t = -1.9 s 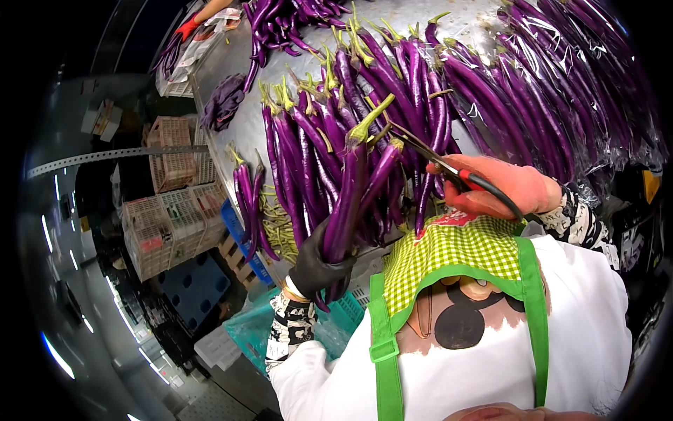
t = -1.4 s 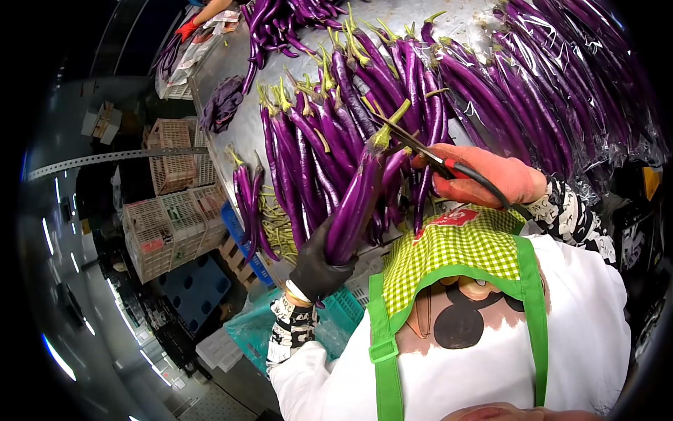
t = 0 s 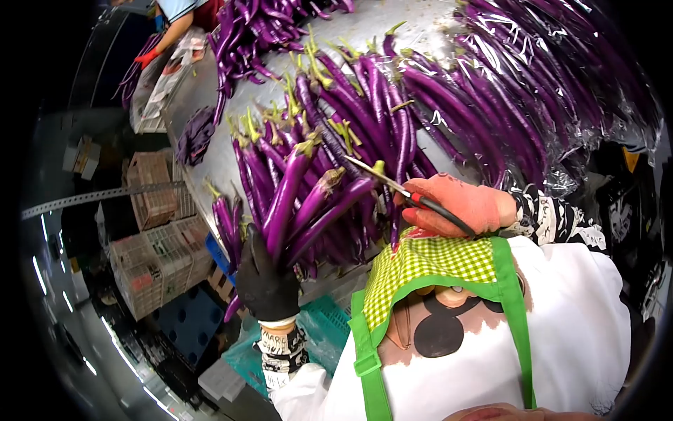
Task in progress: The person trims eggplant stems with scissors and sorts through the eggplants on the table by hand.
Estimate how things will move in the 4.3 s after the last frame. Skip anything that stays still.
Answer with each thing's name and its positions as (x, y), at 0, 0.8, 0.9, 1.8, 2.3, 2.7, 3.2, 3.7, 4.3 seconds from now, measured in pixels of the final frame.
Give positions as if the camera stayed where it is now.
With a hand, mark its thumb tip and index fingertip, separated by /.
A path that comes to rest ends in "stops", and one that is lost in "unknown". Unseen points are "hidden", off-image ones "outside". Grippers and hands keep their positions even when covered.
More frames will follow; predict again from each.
red and black scissors: (410, 196) (490, 119) (489, 117) (484, 120) stops
bunch of purple eggplants: (297, 205) (236, 182) (233, 178) (259, 63) hidden hidden hidden hidden hidden
bunch of purple eggplants: hidden hidden hidden hidden hidden hidden hidden (278, 183) (341, 180)
left hand: (278, 255)/(253, 226) (264, 213)/(289, 198) (265, 210)/(290, 192) (307, 104)/(255, 88) unknown
right hand: (409, 220)/(405, 206) (487, 138)/(497, 131) (486, 135)/(496, 125) (302, 121)/(292, 70) unknown

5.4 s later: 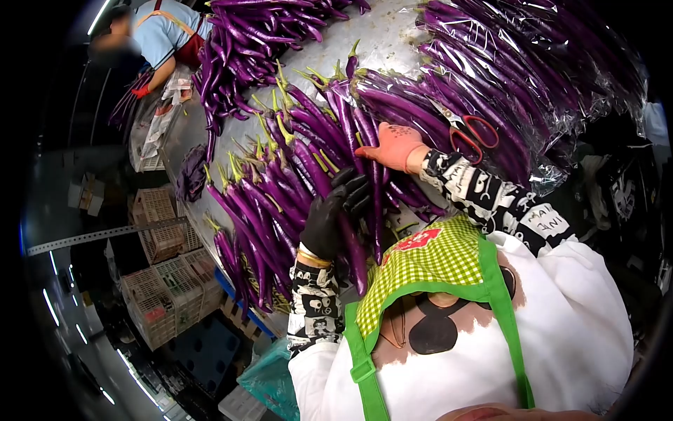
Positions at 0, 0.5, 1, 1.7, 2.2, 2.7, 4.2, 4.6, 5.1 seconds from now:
bunch of purple eggplants: (331, 200) (344, 188) (311, 199) (327, 191) (294, 204) (283, 212) (298, 216) (291, 214) (272, 204)
plastic-wrapped pack of eggplants: (412, 114) (412, 114) (439, 104) (417, 130) stops
eggplant with white paper scrap: hidden hidden hidden hidden hidden (400, 127) (385, 172) stops
left hand: (354, 205)/(356, 180) (354, 210)/(357, 189) (315, 213)/(330, 198) (315, 200)/(316, 177) (279, 213)/(287, 195) (281, 224)/(288, 206) (263, 204)/(282, 186) (242, 212)/(262, 191) (212, 197)/(238, 172)
right hand: (358, 152)/(387, 135) (350, 157)/(365, 156) (398, 104)/(399, 87) (349, 188)/(355, 160) (391, 160)/(392, 130) (379, 128)/(377, 134) (321, 220)/(334, 242) (452, 126)/(452, 99) (459, 130)/(454, 104)

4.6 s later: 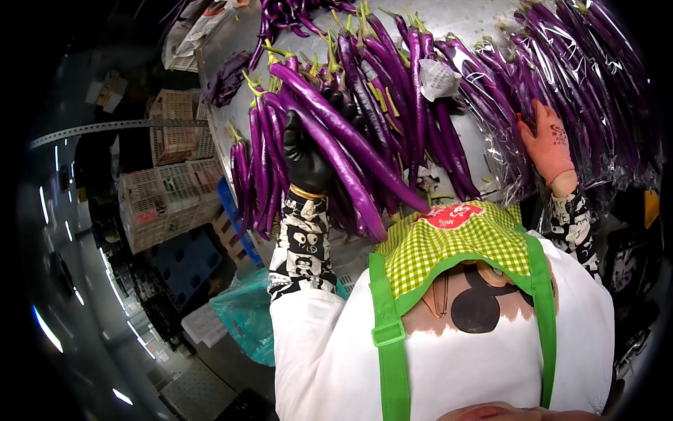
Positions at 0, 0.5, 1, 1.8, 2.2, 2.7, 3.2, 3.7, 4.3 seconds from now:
red and black scissors: (522, 121) (522, 121) (534, 123) (552, 127) (529, 110) (453, 144) (451, 166) (441, 173) (445, 176)
bunch of purple eggplants: (336, 142) (325, 123) (323, 69) (303, 155) (339, 143) (365, 131) (317, 159) (326, 201) (342, 204)
left hand: (280, 123)/(312, 106) (253, 95)/(299, 74) (291, 61)/(341, 82) (285, 149)/(303, 132) (324, 152)/(346, 116) (356, 140)/(369, 111) (319, 183)/(327, 166) (343, 236)/(335, 211) (357, 240)/(346, 212)
right hand: (524, 122)/(534, 98) (527, 129)/(531, 103) (505, 134)/(512, 121) (547, 140)/(538, 130) (541, 165)/(522, 142) (457, 127)/(438, 143) (453, 212)/(420, 166) (426, 191)/(429, 177) (436, 189)/(437, 174)

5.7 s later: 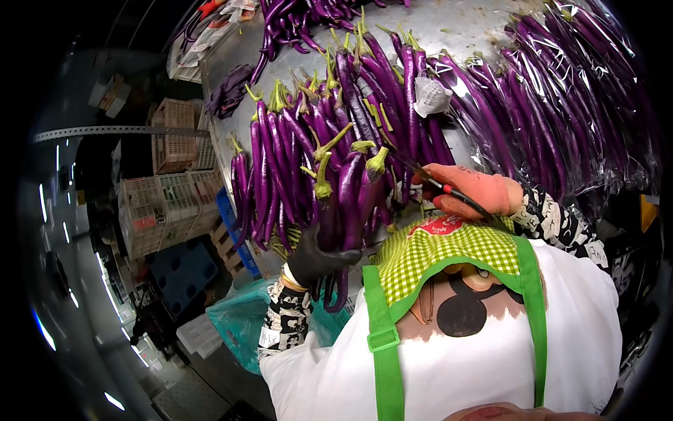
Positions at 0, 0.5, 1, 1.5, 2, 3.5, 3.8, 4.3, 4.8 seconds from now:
red and black scissors: (436, 184) (441, 184) (419, 167) (436, 159) (408, 195) (405, 184) (433, 158) (466, 127) (486, 107)
bunch of purple eggplants: (345, 221) (346, 222) (357, 220) (351, 215) (339, 214) (346, 203) (328, 201) (228, 174) (307, 105)
left hand: (359, 255)/(347, 224) (361, 262)/(354, 231) (374, 265)/(364, 226) (364, 253)/(351, 221) (352, 243)/(333, 208) (358, 242)/(332, 204) (343, 243)/(322, 208) (270, 202)/(247, 167) (329, 133)/(342, 114)
right hand: (437, 206)/(418, 181) (438, 200)/(427, 184) (423, 175)/(409, 143) (438, 173)/(430, 155) (409, 208)/(398, 191) (394, 198)/(382, 193) (458, 127)/(466, 106) (489, 118)/(494, 89) (365, 223)/(356, 111)

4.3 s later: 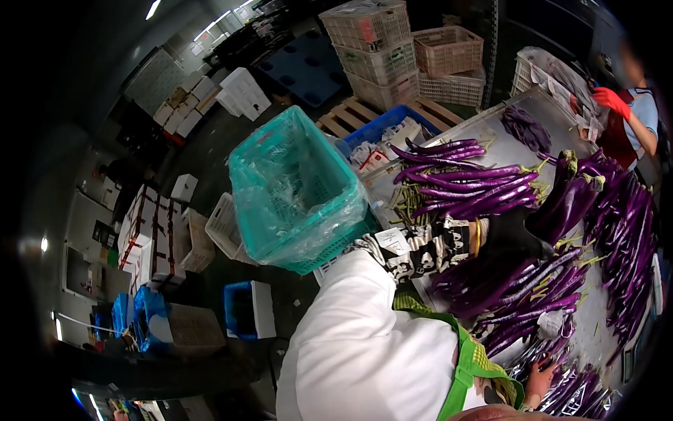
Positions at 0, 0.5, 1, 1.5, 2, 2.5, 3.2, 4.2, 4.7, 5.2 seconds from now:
bunch of purple eggplants: (552, 216) (570, 255) (592, 287) hidden hidden hidden hidden hidden hidden hidden
long purple eggplant: hidden hidden hidden hidden hidden hidden (531, 261) (514, 304) (508, 300) (512, 272)
long purple eggplant: hidden hidden hidden hidden hidden hidden (540, 309) (552, 322) (547, 316) (510, 268)
left hand: (543, 260)/(550, 227) (557, 277)/(564, 279) (584, 288)/(595, 257) (517, 261)/(522, 232) (511, 265)/(521, 237) (520, 301)/(545, 259) (512, 258)/(527, 266) (498, 311)/(494, 313) (497, 305)/(495, 307) (491, 291)/(503, 291)
right hand: (537, 364)/(555, 362) (508, 317)/(569, 292) (559, 302)/(570, 288) (655, 257)/(661, 252) (573, 292)/(582, 288) (535, 301)/(539, 299) (537, 307)/(534, 301) (536, 307)/(541, 293) (551, 303)/(535, 297) (507, 294)/(526, 278)

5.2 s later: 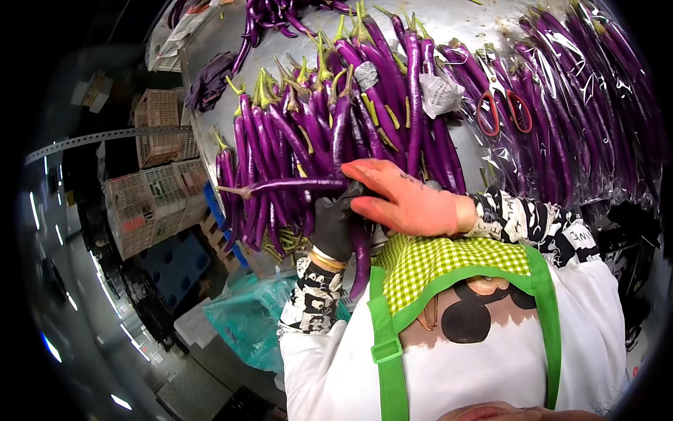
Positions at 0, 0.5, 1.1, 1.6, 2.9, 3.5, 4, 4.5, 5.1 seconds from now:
long purple eggplant: (345, 168) (346, 175) (356, 174) (352, 180) (437, 144) (431, 127) (402, 116) (353, 126) (348, 139)
long purple eggplant: (331, 185) (324, 201) (329, 192) (321, 192) hidden hidden hidden hidden hidden
long purple eggplant: hidden hidden hidden hidden (367, 137) (386, 76) (377, 98) (345, 133) (344, 153)
left hand: (362, 207)/(368, 183) (353, 210)/(363, 187) (352, 203)/(367, 189) (355, 217)/(368, 174) (297, 156)/(289, 139) (416, 129)/(404, 104) (408, 144)/(392, 112) (357, 144)/(366, 127) (345, 131)/(364, 115)
right hand: (359, 210)/(349, 163) (345, 170)/(351, 121) (373, 93)/(359, 126) (386, 94)/(360, 120) (428, 111)/(438, 117) (402, 104)/(401, 97) (408, 54)/(394, 58) (408, 102)/(428, 107) (402, 119)/(412, 104)

